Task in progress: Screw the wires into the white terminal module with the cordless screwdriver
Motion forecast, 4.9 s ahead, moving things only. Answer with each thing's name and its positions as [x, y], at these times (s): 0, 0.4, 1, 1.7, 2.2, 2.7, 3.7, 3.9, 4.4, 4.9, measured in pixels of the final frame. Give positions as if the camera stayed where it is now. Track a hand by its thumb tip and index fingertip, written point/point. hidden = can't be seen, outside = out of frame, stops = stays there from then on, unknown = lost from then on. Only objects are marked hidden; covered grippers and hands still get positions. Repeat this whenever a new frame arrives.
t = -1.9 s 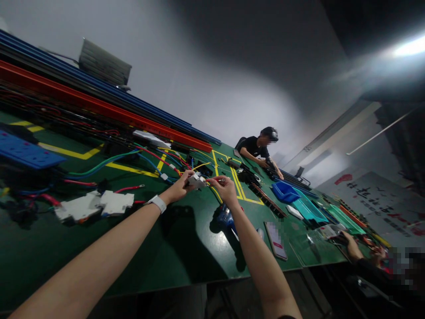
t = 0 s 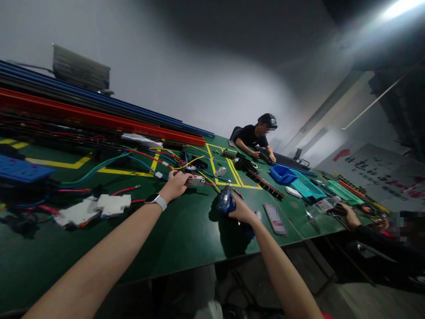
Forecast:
blue cordless screwdriver: [231, 209] [245, 204] [231, 217] stops
right hand: [231, 214]/[230, 193] [238, 200]/[238, 194] [222, 207]/[222, 207] stops

